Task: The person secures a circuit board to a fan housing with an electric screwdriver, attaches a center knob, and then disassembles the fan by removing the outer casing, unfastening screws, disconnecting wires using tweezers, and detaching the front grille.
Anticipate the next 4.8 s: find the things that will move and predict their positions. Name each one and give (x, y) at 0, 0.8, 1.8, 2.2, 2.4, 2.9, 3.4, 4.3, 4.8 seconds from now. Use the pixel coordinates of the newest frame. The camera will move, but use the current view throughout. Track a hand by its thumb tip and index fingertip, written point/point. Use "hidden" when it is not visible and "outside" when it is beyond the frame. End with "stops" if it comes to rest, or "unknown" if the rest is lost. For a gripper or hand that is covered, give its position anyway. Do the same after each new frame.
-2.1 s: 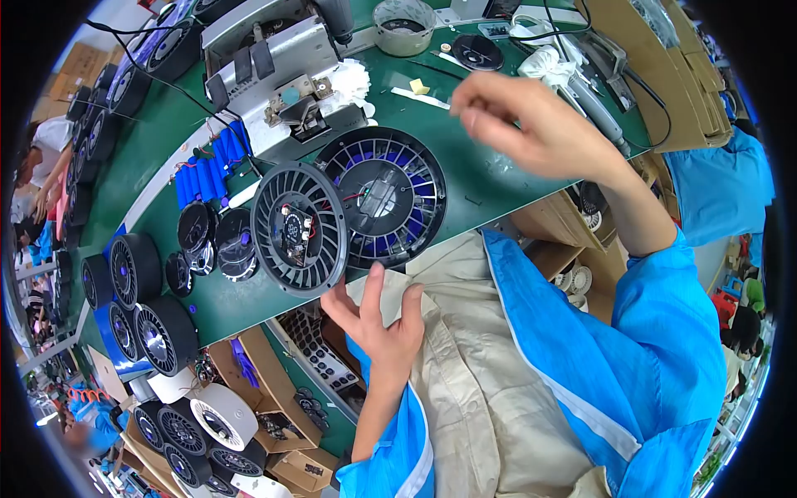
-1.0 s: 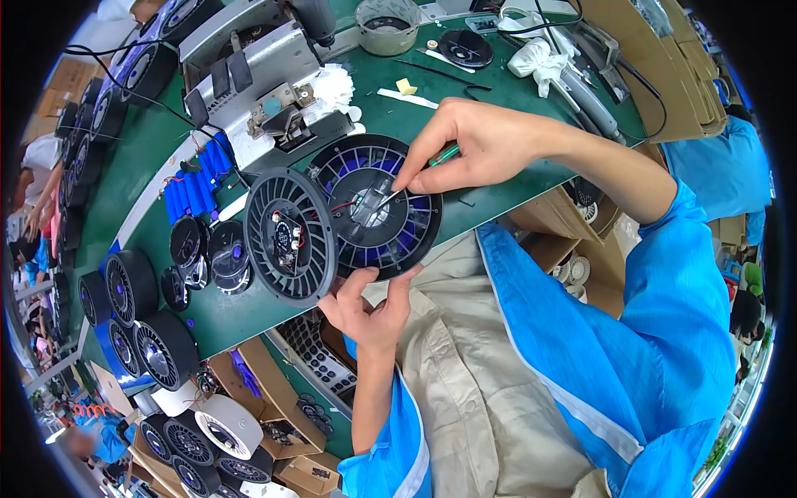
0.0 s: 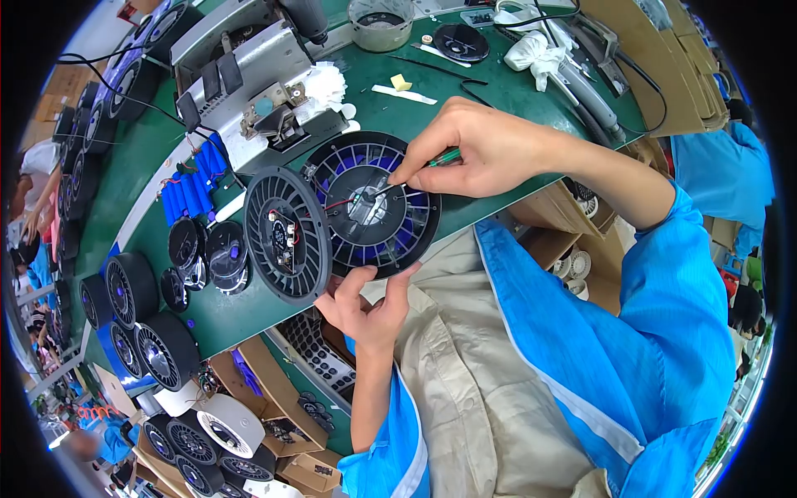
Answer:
round dark fan housing with purple blades: (369, 205) (368, 204) (353, 209) (353, 211) (354, 213) (371, 202) stops
small green-handled screwdriver: (423, 168) (434, 92) (443, 116) stops
piece of dark tape: (367, 208) (367, 208) (364, 206) (364, 209) (364, 209) (374, 179) (267, 63) (265, 58) (257, 55)
right hand: (422, 185)/(399, 185) (457, 88)/(443, 71) (377, 204)/(388, 190) (373, 204)/(381, 197) (378, 208)/(384, 198) (384, 154)/(386, 142) (267, 57)/(240, 30) (295, 40)/(270, 40) (382, 7)/outside

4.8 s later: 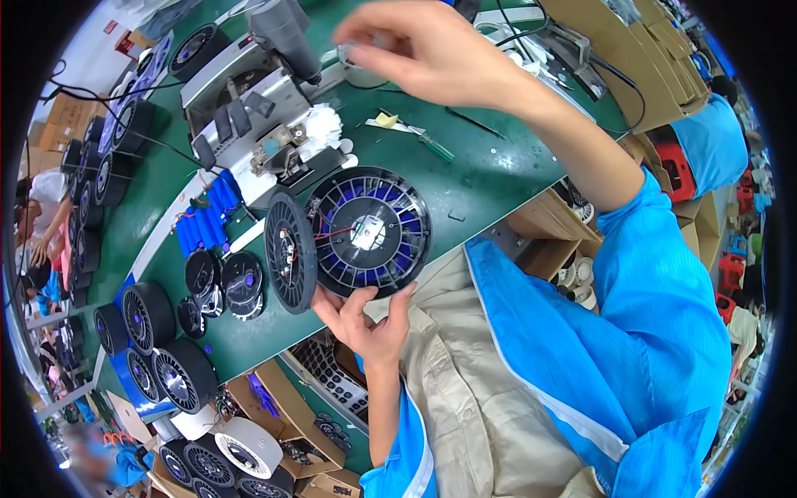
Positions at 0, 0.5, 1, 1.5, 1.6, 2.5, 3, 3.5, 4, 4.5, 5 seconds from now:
black tweezers: (473, 122) (465, 116) (474, 123) (474, 227) (478, 273) (458, 267) (384, 214) (384, 218) (380, 212) (396, 200) (398, 194)
left hand: (409, 282)/(374, 289) (401, 285)/(368, 293) (398, 285)/(365, 287) (375, 331)/(334, 319) (369, 342)/(331, 333) (385, 316)/(386, 309) (404, 283)/(353, 280) (411, 283)/(362, 287) (411, 283)/(364, 289) stops
right hand: (357, 58)/(344, 51) (477, 122)/(487, 115) (473, 108)/(454, 124) (496, 217)/(472, 228) (512, 269)/(490, 276) (434, 297)/(408, 297) (381, 233)/(369, 226) (380, 237)/(373, 228) (376, 235)/(371, 230) (381, 221)/(377, 223) (380, 210)/(373, 211)

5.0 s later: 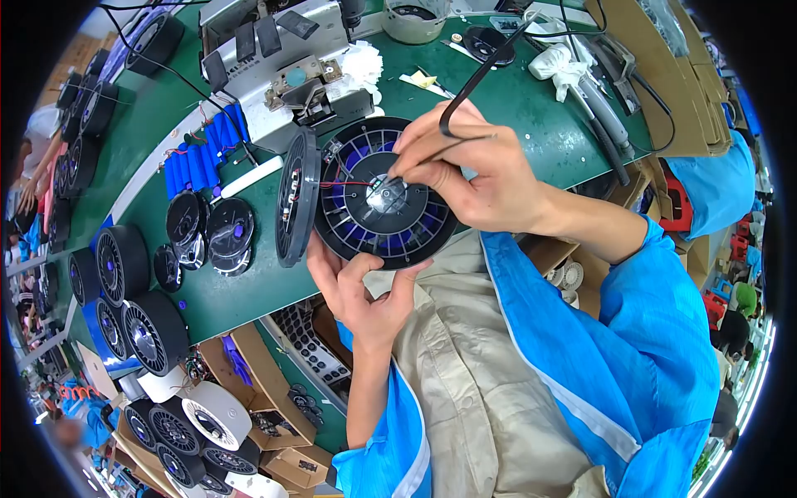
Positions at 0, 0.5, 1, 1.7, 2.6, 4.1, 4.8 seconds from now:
round dark fan housing with purple blades: (385, 194) (386, 195) (377, 194) (384, 184) (382, 191) (330, 199) (330, 199)
gray rear fan cover with circuit board: (296, 197) (298, 196) (294, 196) (303, 193) (304, 188) (267, 216) (266, 216)
black tweezers: (436, 154) (512, 78) (514, 107) (522, 119) stops
gray electric screwdriver: (603, 112) (603, 112) (603, 112) (602, 103) (640, 105) (604, 168) (605, 177)
left hand: (424, 256)/(377, 258) (425, 258)/(377, 258) (407, 265)/(371, 265) (442, 231)/(420, 233) (421, 242)/(398, 251) (289, 267)/(313, 246) (292, 269)/(314, 248)
right hand: (414, 167)/(407, 167) (509, 83)/(498, 92) (528, 128)/(539, 124) (591, 107)/(602, 86) (654, 115)/(583, 77) (696, 205)/(529, 137) (696, 218)/(562, 146)

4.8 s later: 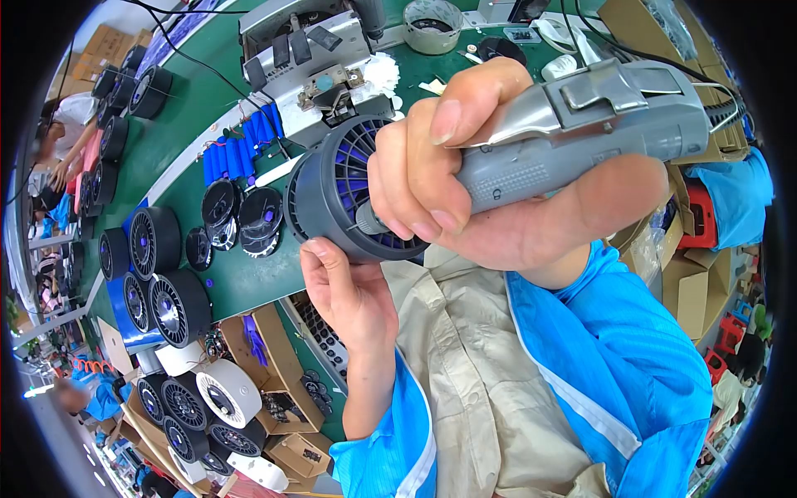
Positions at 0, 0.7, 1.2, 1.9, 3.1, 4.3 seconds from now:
round dark fan housing with purple blades: (349, 189) (353, 189) (373, 185) (374, 186) (356, 192) (382, 195)
gray rear fan cover with circuit board: (293, 200) (293, 202) (296, 199) hidden (300, 179) (307, 212)
gray electric screwdriver: (554, 147) (556, 167) (611, 118) (572, 88) (564, 96) (564, 96)
round spoked front grille: (360, 174) (366, 173) (398, 179) (397, 179) (382, 184) (500, 109)
left hand: (310, 243)/(332, 228) (321, 244)/(329, 241) (316, 243)/(333, 232) (307, 244)/(328, 223) (305, 251)/(319, 227) (347, 261)/(344, 245)
right hand: (666, 185)/(470, 110) (685, 209)/(475, 140) (709, 140)/(576, 38) (561, 99)/(579, 73) (358, 262)/(342, 149) (451, 186)/(440, 122)

